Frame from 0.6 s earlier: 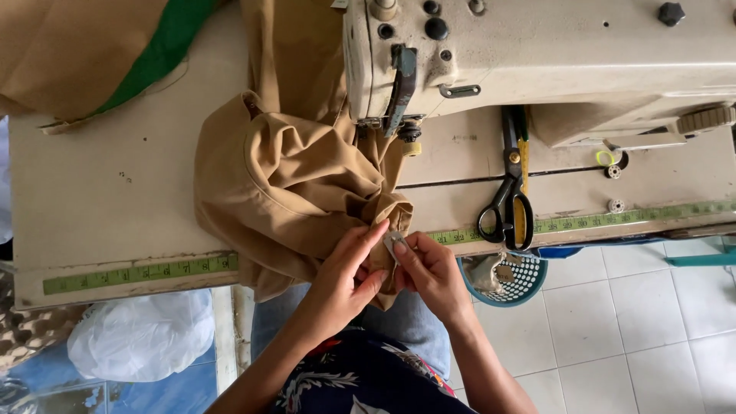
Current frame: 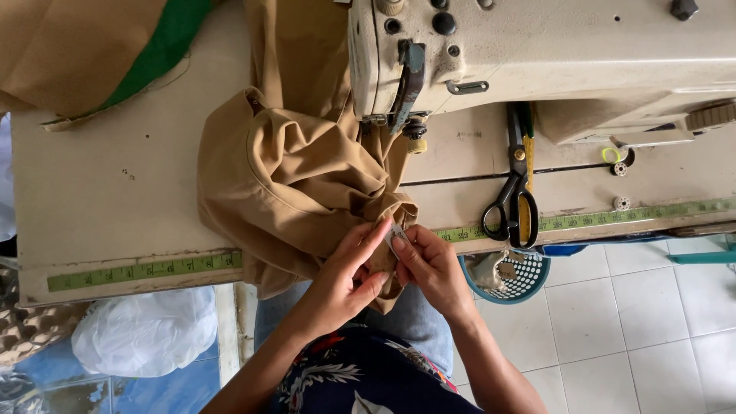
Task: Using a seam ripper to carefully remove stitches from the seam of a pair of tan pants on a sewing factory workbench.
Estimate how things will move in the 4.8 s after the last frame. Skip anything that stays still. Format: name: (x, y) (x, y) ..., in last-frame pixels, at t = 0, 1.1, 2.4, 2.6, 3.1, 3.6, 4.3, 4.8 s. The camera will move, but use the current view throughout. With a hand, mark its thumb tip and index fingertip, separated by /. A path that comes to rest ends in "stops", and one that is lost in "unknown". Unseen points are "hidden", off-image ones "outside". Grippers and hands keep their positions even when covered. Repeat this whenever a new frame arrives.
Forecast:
tan pants: (308, 168) (309, 166) (301, 165) (301, 168) (298, 168) stops
small metal razor blade: (397, 236) (392, 256) (380, 232) (380, 237) (355, 232) (334, 234) hidden hidden
left hand: (385, 274)/(390, 214) (388, 281)/(394, 210) (347, 237)/(333, 239) (351, 232)/(331, 237) (329, 232)/(323, 236) (325, 230)/(321, 234) stops
right hand: (395, 240)/(391, 255) (391, 266)/(396, 279) (383, 232)/(369, 241) (381, 239)/(371, 247) (358, 236)/(362, 244) (338, 238)/(346, 240) (340, 247)/(345, 245) (341, 254)/(348, 250)

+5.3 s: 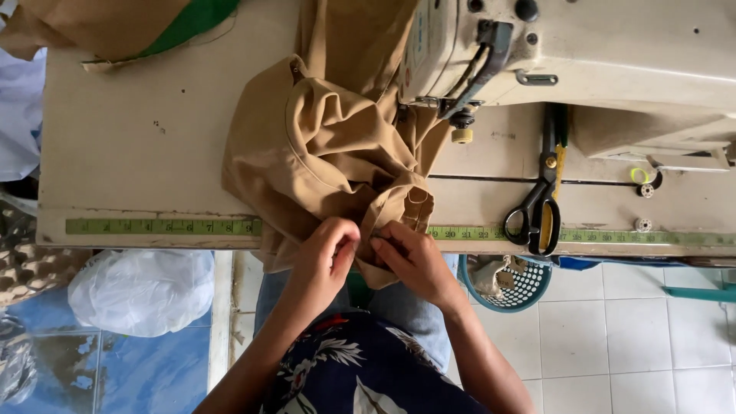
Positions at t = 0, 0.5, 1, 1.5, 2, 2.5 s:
small metal razor blade: hidden hidden hidden hidden (384, 256) (453, 220)
left hand: (358, 242)/(358, 238) (371, 268)/(388, 239) (369, 277)/(391, 229) (363, 280)/(393, 237) (364, 282)/(392, 224) (356, 250)/(358, 226)
right hand: (375, 246)/(380, 248) (383, 249)/(385, 264) (382, 252)/(389, 266) (378, 258)/(380, 274) (381, 265)/(388, 277) (451, 230)/(450, 233)

